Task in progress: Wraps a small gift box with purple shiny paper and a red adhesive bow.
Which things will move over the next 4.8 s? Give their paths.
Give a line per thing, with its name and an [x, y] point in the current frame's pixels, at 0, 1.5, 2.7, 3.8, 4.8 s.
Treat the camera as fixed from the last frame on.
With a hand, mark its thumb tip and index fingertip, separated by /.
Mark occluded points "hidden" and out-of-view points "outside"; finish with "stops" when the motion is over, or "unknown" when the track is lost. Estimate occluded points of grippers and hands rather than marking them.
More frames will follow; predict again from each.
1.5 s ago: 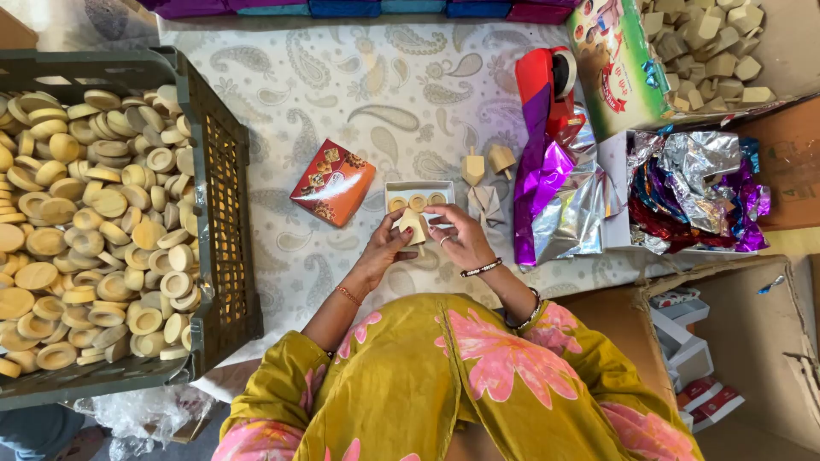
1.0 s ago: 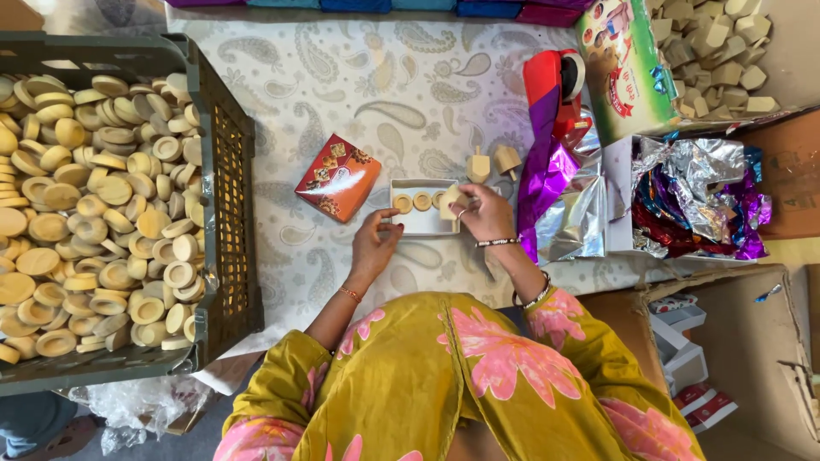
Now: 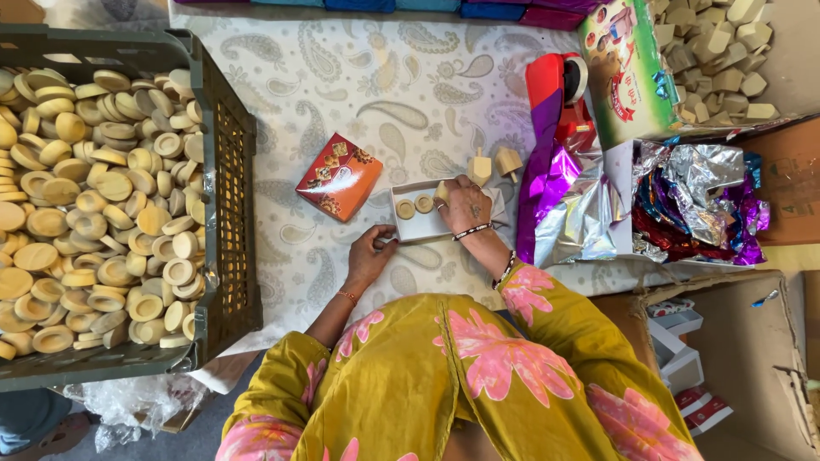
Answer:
wooden spinning top: [479, 169] [407, 223] [428, 197] stops
left hand: [396, 244]/[393, 229] [389, 212]/[409, 215] [375, 232]/[377, 224] stops
right hand: [437, 203]/[449, 187] [425, 233]/[409, 205] [426, 208]/[441, 195] [425, 212]/[433, 198] [488, 168]/[497, 151]

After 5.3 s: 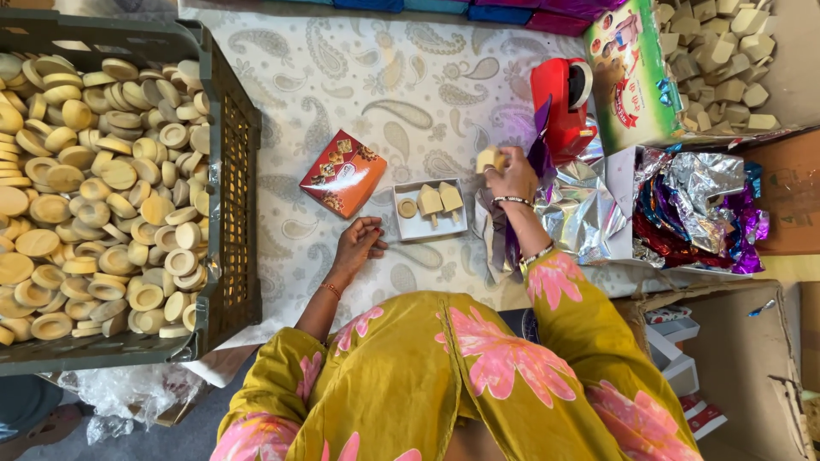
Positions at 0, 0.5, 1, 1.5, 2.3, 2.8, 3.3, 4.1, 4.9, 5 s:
wooden spinning top: [488, 160] [413, 200] [406, 202] [406, 202] [412, 205] [412, 205] hidden hidden hidden hidden
orange patterned box lid: [343, 174] [343, 174] [343, 174] [343, 174] [347, 167] [404, 179] [440, 204] [438, 206] [429, 207] [428, 206]
left hand: [376, 230]/[381, 221] [377, 232]/[380, 222] [376, 232]/[380, 222] [376, 232]/[381, 222] [370, 208]/[333, 155] [403, 216]/[389, 159] [426, 245]/[432, 188] [425, 243]/[433, 191] [411, 211]/[386, 175] [409, 209]/[388, 173]
right hand: [486, 167]/[504, 151] [413, 214]/[418, 189] [398, 220]/[415, 209] [407, 223]/[408, 204] [476, 216]/[478, 209] [482, 219]/[485, 214] [486, 224]/[489, 220] [460, 223]/[466, 208] [463, 216]/[465, 199] [461, 215]/[463, 200]

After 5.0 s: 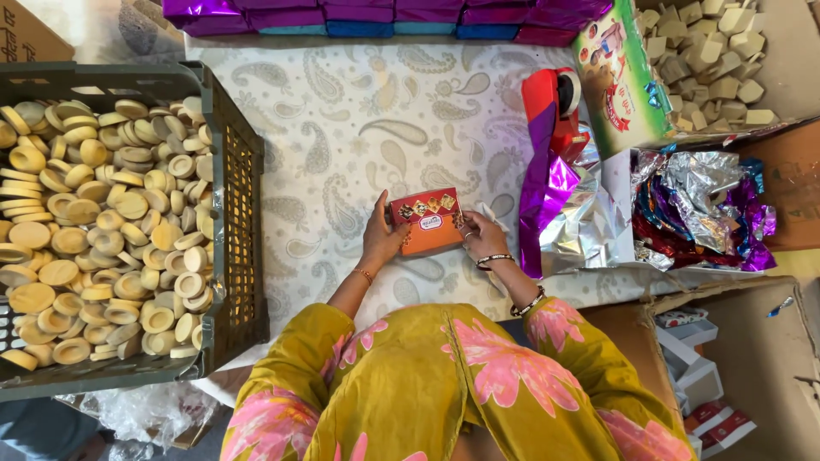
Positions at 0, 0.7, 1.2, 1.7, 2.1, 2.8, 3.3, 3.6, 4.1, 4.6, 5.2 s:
orange patterned box lid: [427, 222] [430, 222] [430, 222] [430, 222] [430, 222] [430, 222] [430, 222] [430, 222] [430, 222] [430, 226] [365, 230]
purple foil-wrapped box: hidden hidden outside outside outside outside outside [294, 20] [360, 170] [319, 195] [317, 202]
left hand: [408, 225]/[385, 191] [382, 208]/[366, 188] [333, 116]/[320, 110] outside/[301, 7] outside outside outside [300, 32]/[234, 28] [359, 202]/[293, 177] [325, 231]/[247, 215] [322, 241]/[238, 228]
right hand: [460, 229]/[461, 214] [475, 207]/[475, 199] [476, 184]/[481, 190] [474, 185]/[479, 190] [474, 183]/[479, 187] [474, 182]/[480, 187] [475, 184]/[481, 189] [474, 185]/[479, 190] [494, 194]/[497, 195] [467, 232]/[466, 223] [393, 229]/[392, 222]

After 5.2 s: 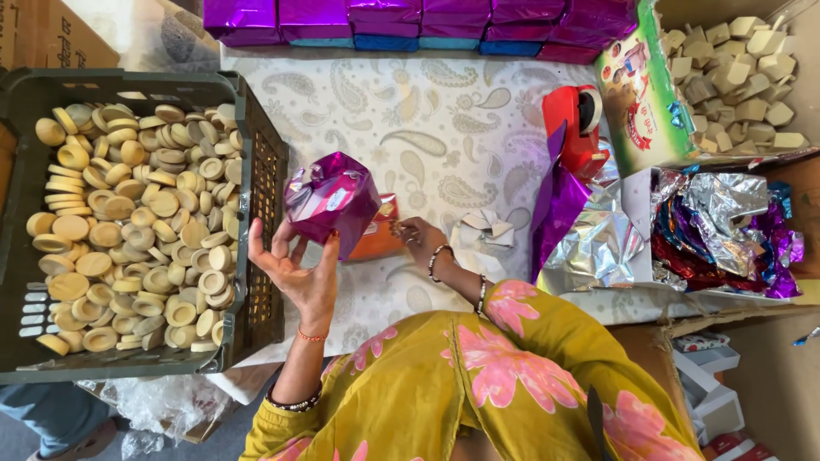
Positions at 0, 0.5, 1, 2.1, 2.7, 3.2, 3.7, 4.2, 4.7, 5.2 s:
orange patterned box lid: [378, 232] [350, 228] stops
purple foil-wrapped box: [332, 201] [428, 205] [454, 202] [481, 206] [480, 207] [480, 208] [480, 217] stops
left hand: [334, 237]/[258, 221] [422, 232]/[379, 192] [453, 231]/[412, 187] [458, 229]/[452, 204] [471, 226]/[468, 215] [474, 225]/[454, 173] [469, 220]/[477, 209] stops
right hand: [405, 232]/[404, 225] [465, 252]/[464, 244] [452, 246]/[458, 220] [498, 230]/[516, 208] [491, 219]/[500, 212] [488, 221]/[500, 194] [493, 222]/[494, 215] [498, 223]/[493, 216] [492, 226]/[496, 218] [489, 219]/[493, 211]

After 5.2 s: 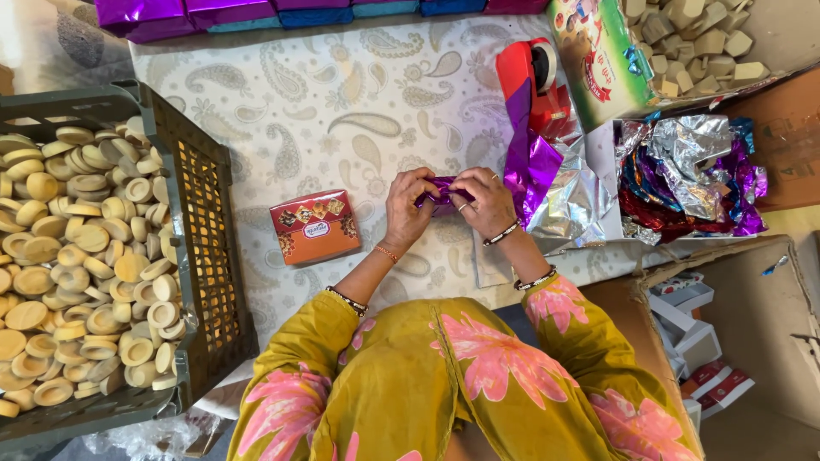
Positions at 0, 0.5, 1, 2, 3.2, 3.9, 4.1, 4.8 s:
purple foil-wrapped box: [443, 195] [441, 193] [441, 199] [444, 193] [452, 188] [456, 184] stops
left hand: [429, 198]/[433, 190] [434, 198]/[433, 182] [432, 208]/[434, 198] [424, 210]/[436, 194] [433, 208]/[444, 194] [440, 205]/[449, 189] stops
right hand: [453, 197]/[456, 187] [456, 191]/[458, 188] [463, 204]/[461, 200] [477, 212]/[457, 195] [495, 193]/[492, 178] [579, 104]/[578, 99] [495, 150]/[492, 142] [469, 177]/[472, 148]

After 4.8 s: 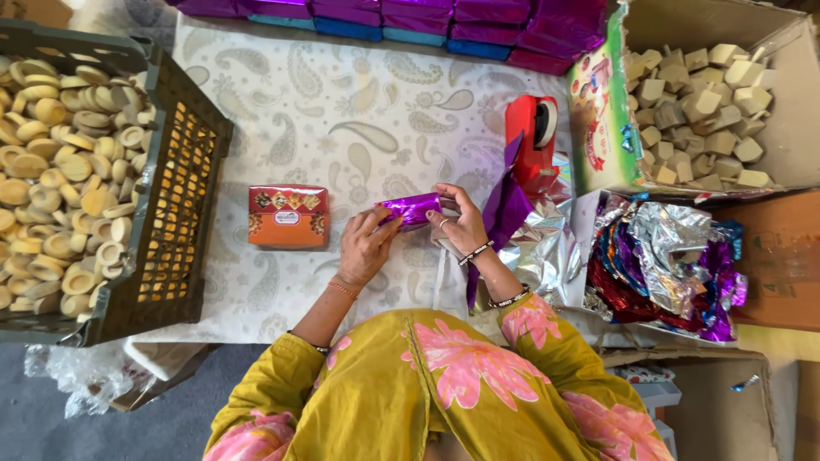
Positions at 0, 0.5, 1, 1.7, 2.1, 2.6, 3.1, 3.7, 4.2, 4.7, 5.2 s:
right hand: [427, 211]/[437, 185] [567, 166]/[569, 167] [553, 159]/[554, 160] [557, 168]/[557, 164] [551, 181]/[558, 178] [559, 175]/[556, 184] [548, 181]/[546, 185] [547, 189]/[549, 192] [447, 200]/[446, 202] [405, 211]/[408, 219] [410, 213]/[414, 219]

